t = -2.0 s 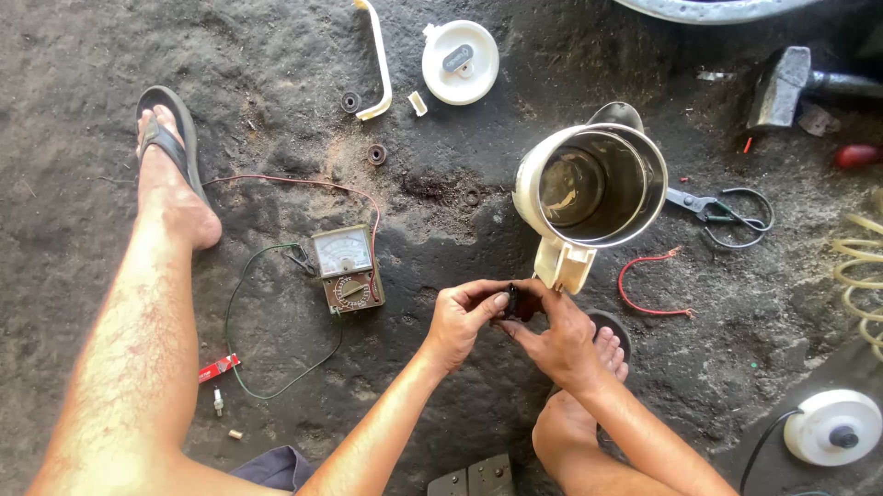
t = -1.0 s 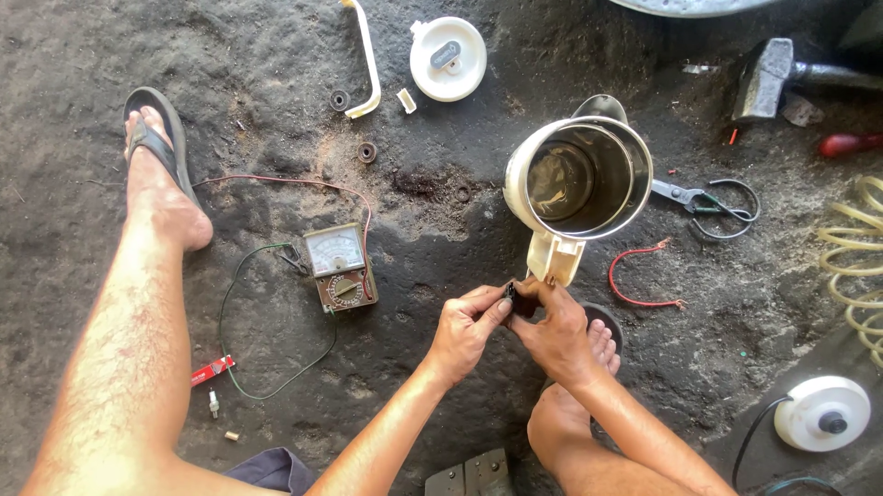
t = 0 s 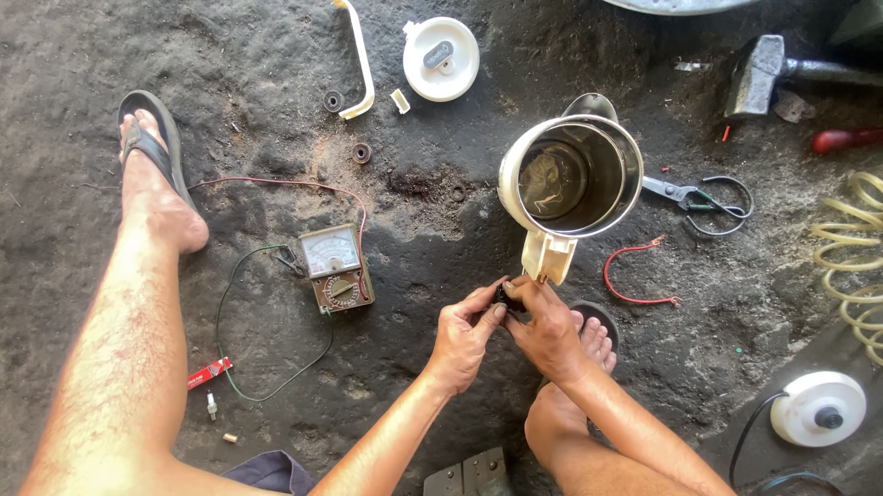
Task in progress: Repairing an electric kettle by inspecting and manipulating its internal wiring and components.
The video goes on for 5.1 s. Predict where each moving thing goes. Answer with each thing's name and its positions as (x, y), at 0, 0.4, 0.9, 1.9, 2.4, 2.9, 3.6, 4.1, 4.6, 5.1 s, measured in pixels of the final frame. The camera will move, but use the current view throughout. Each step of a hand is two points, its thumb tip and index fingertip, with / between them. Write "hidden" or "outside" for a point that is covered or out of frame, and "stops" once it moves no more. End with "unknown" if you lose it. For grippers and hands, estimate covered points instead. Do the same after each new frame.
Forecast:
small black kettle switch: (508, 299) (508, 300) (508, 301) (496, 300) (490, 305) (497, 301) (491, 300) (498, 300) (498, 297) (504, 301)
left hand: (506, 308)/(510, 282) (507, 313)/(508, 283) (503, 308)/(511, 287) (486, 291)/(492, 289) (481, 291)/(485, 292) (484, 289)/(489, 287) (480, 286)/(481, 289) (489, 295)/(491, 278) (491, 305)/(496, 287) (495, 310)/(502, 289)
right hand: (501, 314)/(512, 290) (499, 317)/(511, 294) (498, 315)/(511, 290) (506, 317)/(498, 277) (496, 321)/(491, 281) (501, 320)/(503, 276) (497, 316)/(493, 277) (495, 320)/(500, 276) (510, 303)/(512, 290) (512, 309)/(518, 298)

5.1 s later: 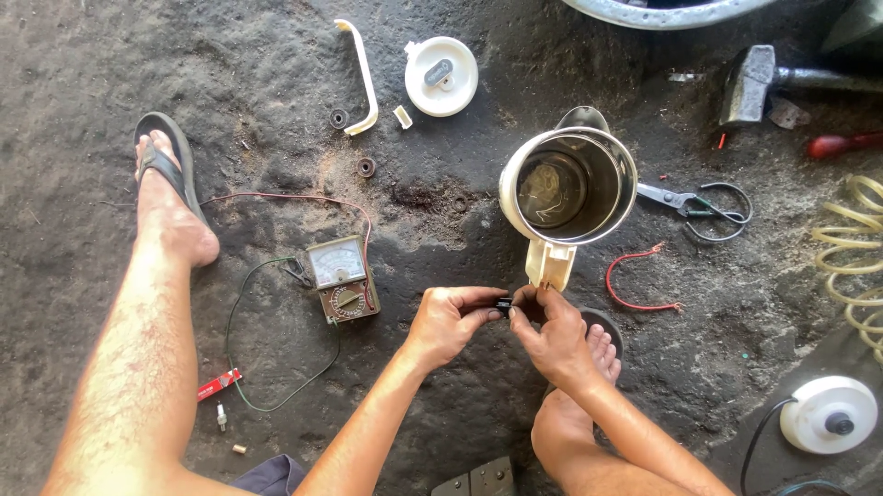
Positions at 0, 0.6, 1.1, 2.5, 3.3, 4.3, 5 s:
small black kettle switch: (505, 304) (511, 307) (511, 309) (523, 310) (523, 300) stops
left hand: (496, 313)/(503, 292) (502, 312)/(508, 295) (504, 313)/(510, 299) (513, 312)/(515, 301) (521, 324)/(523, 274) (511, 319)/(516, 300) (508, 318)/(516, 300)
right hand: (513, 312)/(518, 302) (518, 311)/(522, 304) (520, 310)/(525, 305) (523, 329)/(534, 307) (532, 315)/(535, 291) (521, 322)/(535, 299) (526, 320)/(532, 297)

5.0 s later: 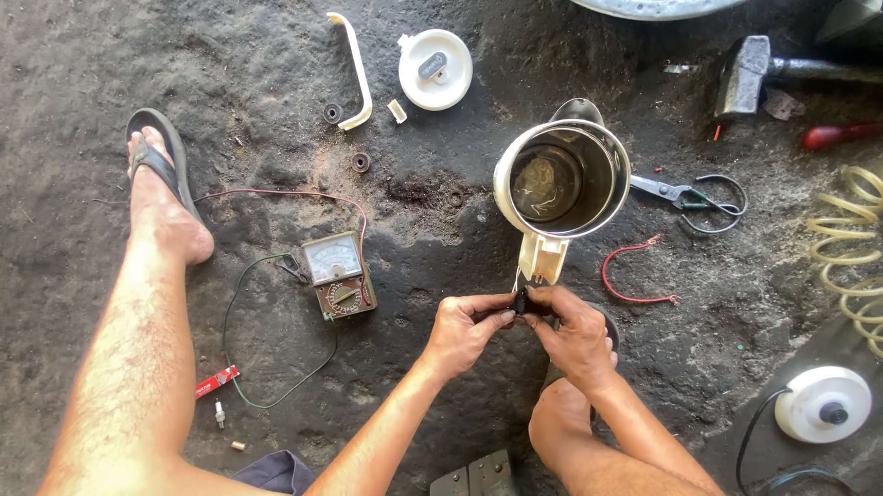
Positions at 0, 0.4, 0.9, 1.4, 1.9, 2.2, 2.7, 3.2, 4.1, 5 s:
small black kettle switch: (520, 300) (521, 297) (521, 301) (519, 303) (510, 301) (498, 299) (488, 306) (496, 315) stops
left hand: (508, 315)/(516, 297) (510, 314)/(514, 296) (509, 315)/(511, 298) (511, 320)/(512, 305) (500, 312)/(501, 296) (489, 307)/(488, 281) (478, 315)/(472, 296) (481, 311)/(491, 314) (486, 316)/(493, 314) (480, 315)/(480, 300)
right hand: (527, 316)/(532, 293) (526, 314)/(530, 293) (525, 321)/(531, 297) (521, 319)/(529, 300) (513, 318)/(517, 291) (505, 314)/(497, 285) (508, 319)/(509, 301) (512, 317)/(511, 303) (509, 321)/(508, 307) (515, 322)/(519, 301)

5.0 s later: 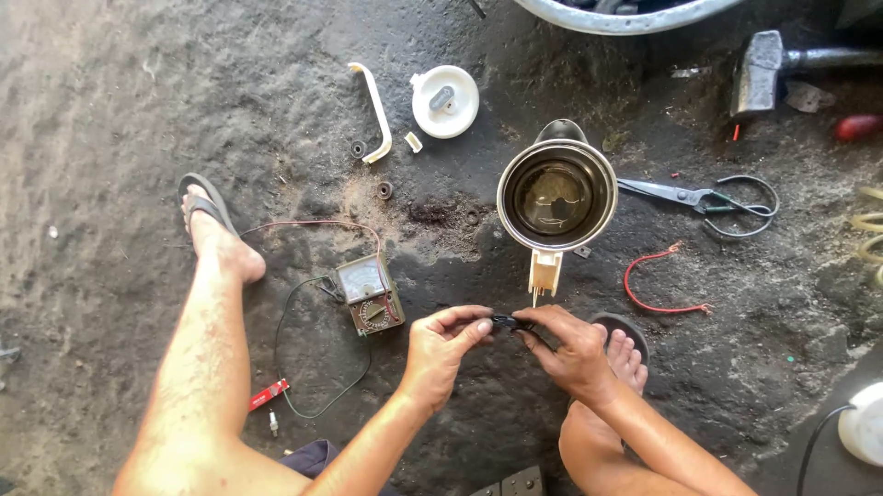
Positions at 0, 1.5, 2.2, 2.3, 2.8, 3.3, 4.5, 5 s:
small black kettle switch: (505, 322) (500, 331) (499, 332) (500, 332) (499, 332) (499, 332) (508, 341) (506, 341)
left hand: (485, 326)/(488, 312) (481, 319)/(488, 322) (483, 320)/(491, 319) (485, 324)/(492, 319) (484, 323)/(491, 318) (484, 324)/(492, 318) (494, 342)/(498, 337) (493, 340)/(495, 341)
right hand: (520, 333)/(521, 312) (516, 337)/(513, 315) (516, 335)/(515, 315) (517, 335)/(515, 312) (516, 336)/(515, 310) (516, 337)/(517, 319) (524, 343)/(526, 336) (522, 346)/(522, 336)

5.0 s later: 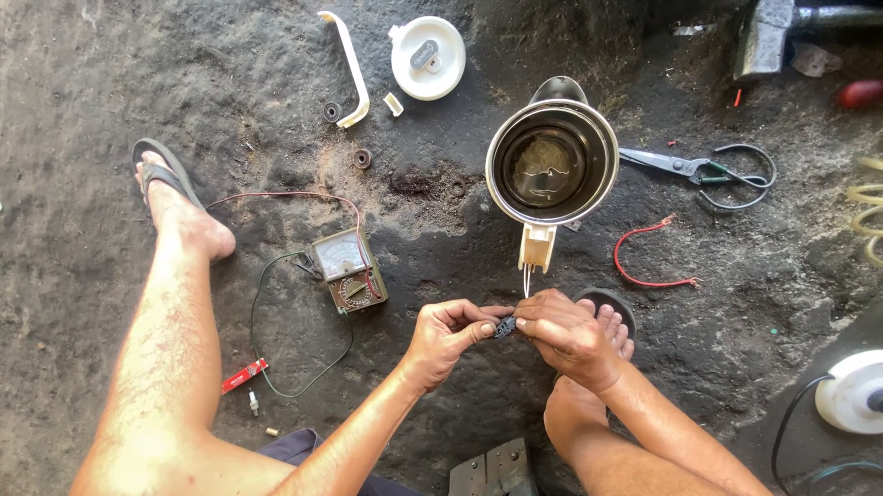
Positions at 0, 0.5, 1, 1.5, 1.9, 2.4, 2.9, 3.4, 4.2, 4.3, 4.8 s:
small black kettle switch: (505, 327) (506, 328) (505, 320) (505, 318) (504, 317) (511, 320) (506, 316) (504, 311) (501, 303) stops
left hand: (492, 325)/(494, 325) (495, 331)/(494, 324) (493, 320)/(495, 317) (491, 319)/(493, 314) (487, 315)/(490, 314) (493, 317)/(500, 309) (486, 312)/(501, 312) (490, 308)/(501, 293) (475, 300)/(500, 293) (479, 298)/(502, 293) (483, 303)/(509, 276)
right hand: (521, 331)/(521, 322) (522, 327)/(520, 316) (522, 325)/(519, 310) (518, 322)/(519, 306) (520, 321)/(520, 305) (524, 322)/(527, 307) (518, 323)/(528, 313) (515, 322)/(515, 299) (497, 311)/(501, 287) stops

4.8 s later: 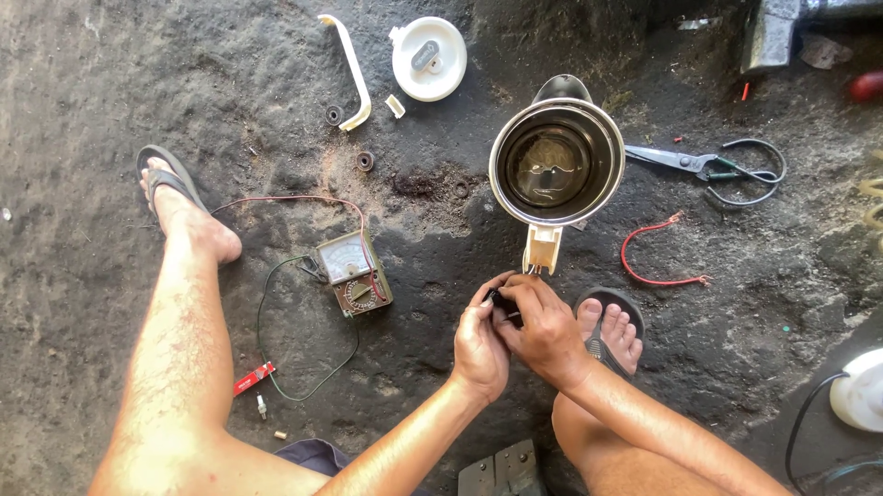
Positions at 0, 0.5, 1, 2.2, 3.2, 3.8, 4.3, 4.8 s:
left hand: (484, 303)/(510, 275) (486, 303)/(509, 273) (479, 293)/(506, 274) (484, 297)/(512, 276) (490, 298)/(513, 283) (491, 300)/(508, 287) (492, 311)/(506, 291) (495, 318)/(504, 294)
right hand: (498, 311)/(506, 290) (499, 310)/(507, 292) (496, 303)/(497, 278) (500, 313)/(508, 294) (510, 313)/(505, 293) (509, 314)/(508, 291) (509, 321)/(513, 287) (526, 319)/(512, 295)

